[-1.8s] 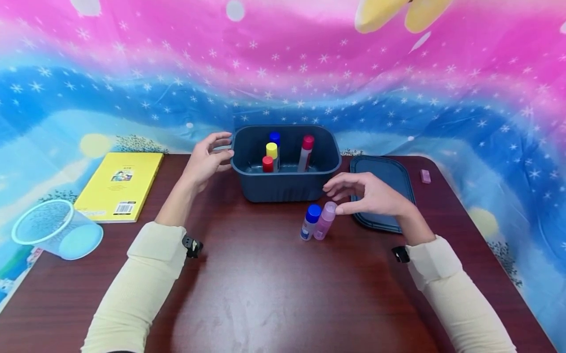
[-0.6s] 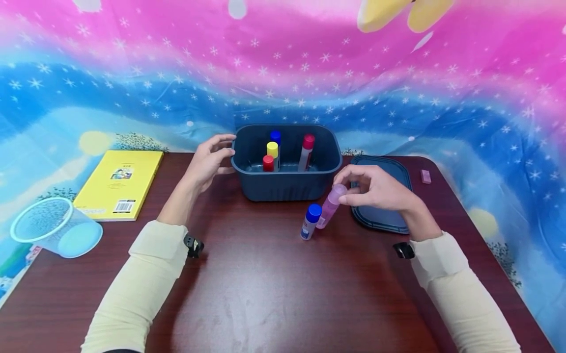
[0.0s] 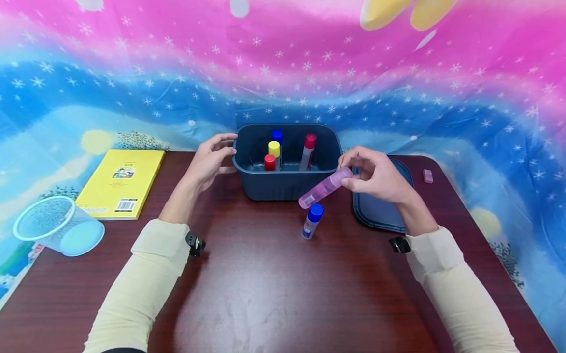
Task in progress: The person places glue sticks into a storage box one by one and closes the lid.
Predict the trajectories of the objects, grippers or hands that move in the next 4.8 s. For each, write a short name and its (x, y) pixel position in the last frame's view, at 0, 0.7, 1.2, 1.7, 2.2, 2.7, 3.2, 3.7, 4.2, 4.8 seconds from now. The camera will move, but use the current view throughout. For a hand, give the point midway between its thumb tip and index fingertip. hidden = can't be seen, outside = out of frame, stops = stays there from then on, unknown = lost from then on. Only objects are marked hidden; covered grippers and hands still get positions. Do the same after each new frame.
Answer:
pink translucent glue stick: (325, 187) (322, 168) (317, 150) (306, 152) (300, 155) stops
right hand: (348, 176) (349, 156) (342, 140) (319, 140) (303, 145) (296, 148) (295, 150) (297, 146) (303, 141) (309, 145)

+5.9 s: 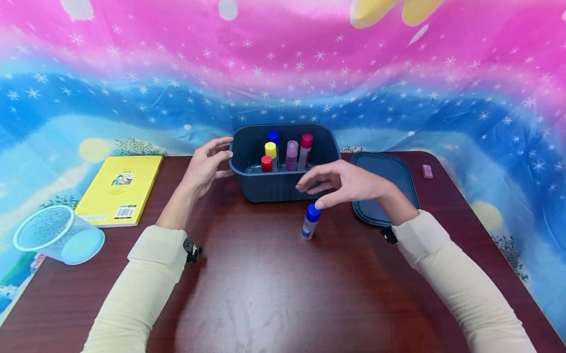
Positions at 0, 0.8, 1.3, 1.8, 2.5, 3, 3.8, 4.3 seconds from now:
blue-capped glue stick: (310, 222) (310, 222) (305, 206) (299, 188) (304, 146) (303, 149) (297, 159) (297, 163)
right hand: (310, 195) (315, 213) (317, 191) (316, 171) (326, 127) (318, 129) (298, 148) (298, 157)

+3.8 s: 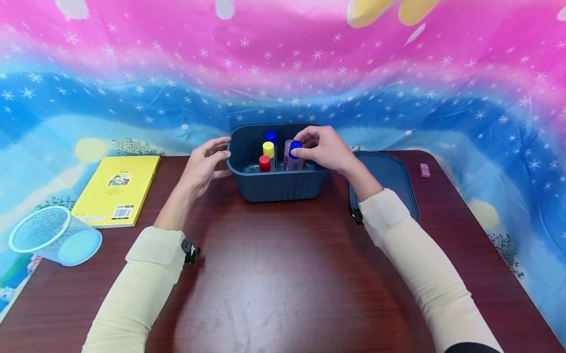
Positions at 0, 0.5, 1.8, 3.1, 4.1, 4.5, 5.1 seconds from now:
right hand: (296, 148) (295, 157) (322, 139) (395, 151) (412, 174) (413, 176) (416, 167)

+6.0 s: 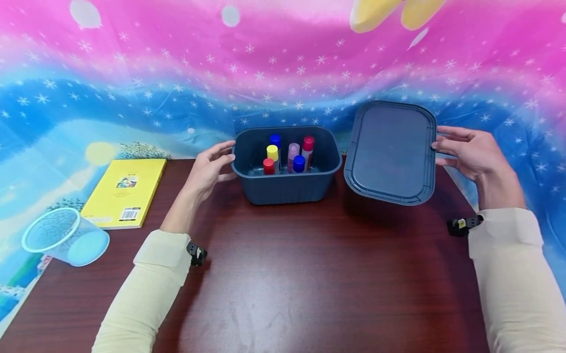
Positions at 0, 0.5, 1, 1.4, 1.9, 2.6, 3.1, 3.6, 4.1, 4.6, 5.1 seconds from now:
dark blue storage box lid: (391, 151) (364, 137) (332, 127) (314, 125) (305, 114) (296, 85) (298, 83) (292, 91) (294, 109) (290, 123) (289, 137)
left hand: (237, 148) (225, 132) (264, 138) (264, 137) (249, 130) (233, 117) (234, 118) (229, 119) (230, 123) (234, 134) (239, 147)
right hand: (439, 131) (412, 121) (384, 121) (365, 122) (368, 97) (363, 81) (368, 68) (361, 73) (357, 95) (349, 124) (344, 139)

